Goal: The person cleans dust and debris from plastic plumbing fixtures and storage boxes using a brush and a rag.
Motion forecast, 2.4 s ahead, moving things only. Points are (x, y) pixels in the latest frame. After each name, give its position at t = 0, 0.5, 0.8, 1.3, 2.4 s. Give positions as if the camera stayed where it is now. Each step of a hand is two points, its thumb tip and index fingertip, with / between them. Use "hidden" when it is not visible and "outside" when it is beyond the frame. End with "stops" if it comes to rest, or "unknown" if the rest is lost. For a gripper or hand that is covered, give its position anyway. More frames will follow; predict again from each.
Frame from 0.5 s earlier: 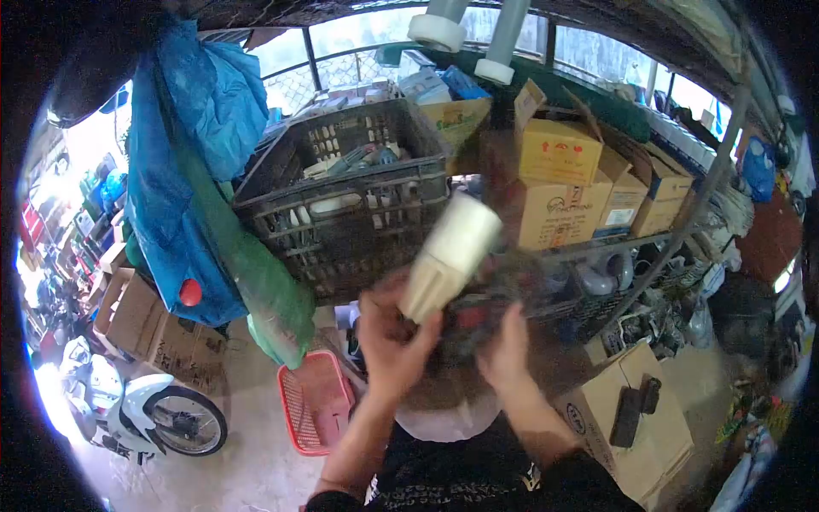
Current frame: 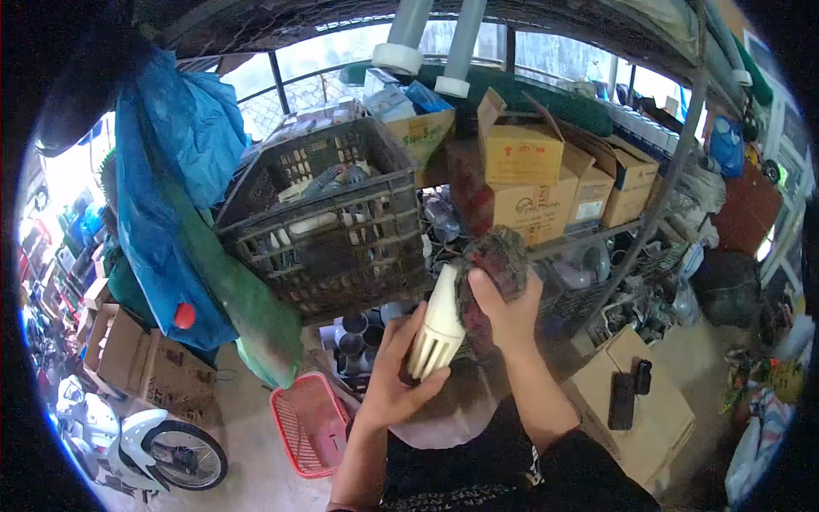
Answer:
cream plastic foot valve: (439, 324) (383, 333) (388, 326) (395, 335) (400, 337)
dark grey and red rag: (493, 275) (460, 344) (442, 356) (453, 337) (459, 348)
left hand: (438, 367)/(414, 309) (378, 353)/(353, 309) (351, 323)/(355, 305) (386, 331)/(373, 308) (390, 328)/(374, 311)
right hand: (475, 276)/(486, 255) (435, 351)/(445, 332) (425, 359)/(443, 331) (433, 349)/(441, 304) (435, 354)/(441, 332)

